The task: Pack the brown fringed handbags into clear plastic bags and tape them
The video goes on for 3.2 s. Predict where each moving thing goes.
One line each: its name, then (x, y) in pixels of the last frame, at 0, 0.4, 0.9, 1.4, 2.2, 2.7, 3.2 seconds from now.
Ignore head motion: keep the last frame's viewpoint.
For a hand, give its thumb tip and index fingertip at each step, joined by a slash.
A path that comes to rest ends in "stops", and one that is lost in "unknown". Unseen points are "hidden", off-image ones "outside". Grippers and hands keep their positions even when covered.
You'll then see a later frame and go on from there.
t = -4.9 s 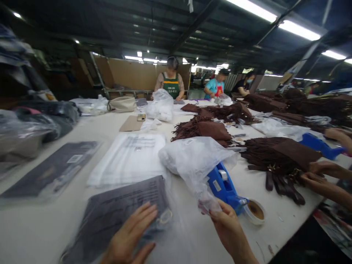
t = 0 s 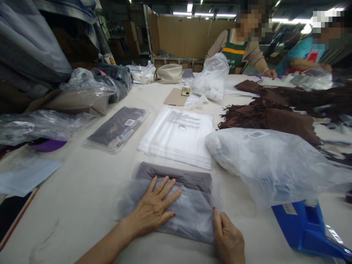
brown handbag in clear plastic bag: (172, 203) (168, 199) (170, 193) (169, 193) (171, 202) (169, 201) (168, 202)
strip of clear tape: hidden hidden hidden outside (247, 251) (191, 190) hidden
left hand: (172, 214)/(182, 196) (171, 207)/(181, 194) (168, 203)/(178, 192) (169, 203)/(179, 193) (174, 209)/(181, 193) stops
right hand: (216, 213)/(216, 225) (254, 226)/(249, 231) (349, 235)/(332, 237) outside (264, 260)/outside (194, 195)/(201, 196) (201, 206)/(201, 192)

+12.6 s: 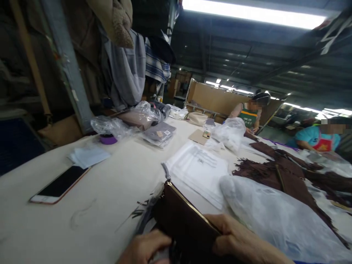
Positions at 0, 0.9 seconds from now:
brown fringed handbag with gold zipper: (184, 224) (199, 230)
right hand: (221, 257)/(202, 246) (243, 232)/(252, 244)

